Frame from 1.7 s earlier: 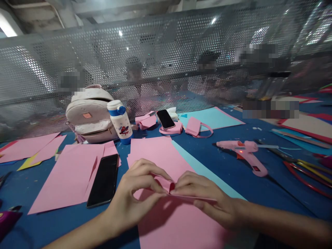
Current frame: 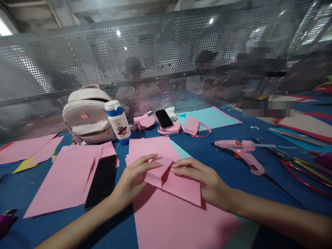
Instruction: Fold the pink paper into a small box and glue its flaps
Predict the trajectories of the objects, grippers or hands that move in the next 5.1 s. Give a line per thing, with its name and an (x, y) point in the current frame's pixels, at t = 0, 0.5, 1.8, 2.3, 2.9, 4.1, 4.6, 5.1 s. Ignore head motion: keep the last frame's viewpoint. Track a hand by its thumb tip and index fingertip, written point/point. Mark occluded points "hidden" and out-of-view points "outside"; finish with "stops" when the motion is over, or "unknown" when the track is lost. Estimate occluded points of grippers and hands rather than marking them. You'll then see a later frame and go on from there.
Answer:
folded pink paper box: (171, 179) (169, 172) (168, 166) (170, 170) (170, 174) (166, 163) (174, 169) (175, 168)
left hand: (141, 179)/(163, 166) (148, 168)/(153, 157) (165, 180)/(163, 162) (171, 187)/(174, 173) (171, 189)/(175, 178) (167, 186)/(163, 156) (172, 193)/(176, 165) (168, 194)/(181, 172)
right hand: (184, 179)/(172, 171) (181, 175)/(173, 159) (181, 180)/(178, 171) (180, 180)/(179, 174) (178, 179)/(174, 176) (179, 173)/(177, 173) (175, 188)/(174, 199) (173, 187)/(172, 198)

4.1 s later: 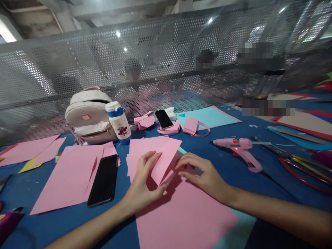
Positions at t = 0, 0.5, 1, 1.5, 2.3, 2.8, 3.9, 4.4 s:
folded pink paper box: (165, 161) (173, 167) (174, 165) (176, 164) (180, 167) (177, 166) (181, 169) (177, 162)
left hand: (166, 183)/(162, 155) (171, 190)/(174, 163) (167, 191)/(179, 169) (165, 188)/(180, 169) (169, 186)/(180, 170) (164, 183)/(178, 170) (166, 185)/(175, 170) (169, 183)/(177, 169)
right hand: (178, 170)/(176, 170) (173, 184)/(173, 195) (172, 183)/(171, 194) (171, 183)/(173, 196) (178, 178)/(177, 178) (179, 174)/(176, 180) (173, 185)/(167, 166) (171, 182)/(180, 177)

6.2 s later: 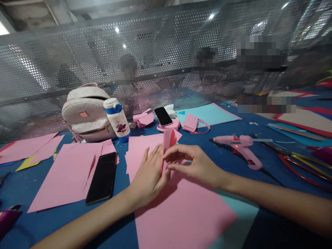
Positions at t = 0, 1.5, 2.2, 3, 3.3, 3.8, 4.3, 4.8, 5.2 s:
folded pink paper box: (168, 147) (169, 148) (168, 147) (169, 150) (165, 156) (165, 156) (166, 161) (167, 160) (166, 164)
left hand: (172, 168)/(173, 153) (163, 160)/(162, 169) (163, 167)/(166, 172) (165, 164)/(164, 169) (165, 160)/(161, 166) (164, 157)/(156, 162) (169, 180)/(160, 161) (161, 165)/(169, 154) (158, 169)/(167, 158)
right hand: (167, 166)/(164, 160) (164, 164)/(170, 166) (166, 163)/(172, 165) (171, 157)/(170, 160) (170, 154)/(172, 156) (171, 151)/(173, 153) (170, 155)/(173, 158) (172, 153)/(175, 156) (170, 164)/(170, 166)

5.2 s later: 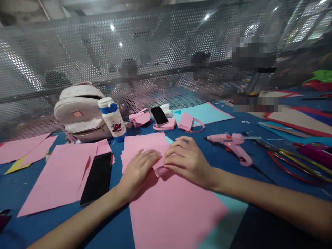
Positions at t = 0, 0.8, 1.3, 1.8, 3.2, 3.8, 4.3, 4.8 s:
folded pink paper box: (161, 163) (160, 164) (157, 157) (156, 158) (156, 159) (160, 156) (162, 156) (162, 155)
left hand: (153, 167)/(162, 156) (159, 172)/(164, 155) (156, 164)/(148, 141) (156, 164)/(148, 142) (164, 170)/(149, 144) (165, 171)/(148, 143) (159, 173)/(142, 142) (158, 173)/(146, 143)
right hand: (165, 162)/(165, 164) (160, 167)/(161, 171) (166, 154)/(170, 158) (165, 158)/(169, 163) (161, 161)/(162, 165) (161, 167)/(162, 170) (203, 166)/(203, 169) (230, 153)/(230, 149)

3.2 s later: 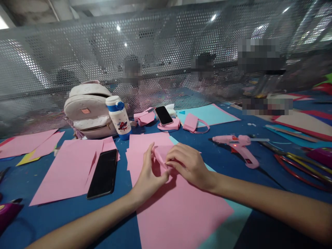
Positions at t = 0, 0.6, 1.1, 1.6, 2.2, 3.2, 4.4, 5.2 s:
folded pink paper box: (162, 158) (166, 154) stops
pink hot glue gun: (238, 145) (238, 145) (238, 145) (238, 145) (206, 165) (192, 164) (190, 163) (194, 162)
left hand: (169, 168)/(154, 143) (170, 170)/(153, 141) (164, 171)/(148, 141) stops
right hand: (167, 159)/(168, 163) (168, 165)/(168, 168) (210, 166)/(209, 169) (236, 155)/(236, 151) (203, 174)/(205, 186) (190, 170)/(194, 186) (189, 166)/(199, 186) (193, 165)/(206, 186)

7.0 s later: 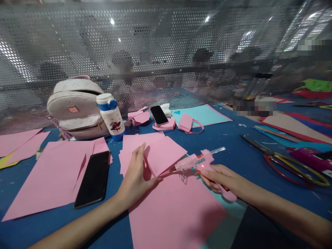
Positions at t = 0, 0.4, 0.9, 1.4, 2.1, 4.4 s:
pink hot glue gun: (201, 165) (204, 164) (206, 166) (205, 166) (205, 166) (255, 159)

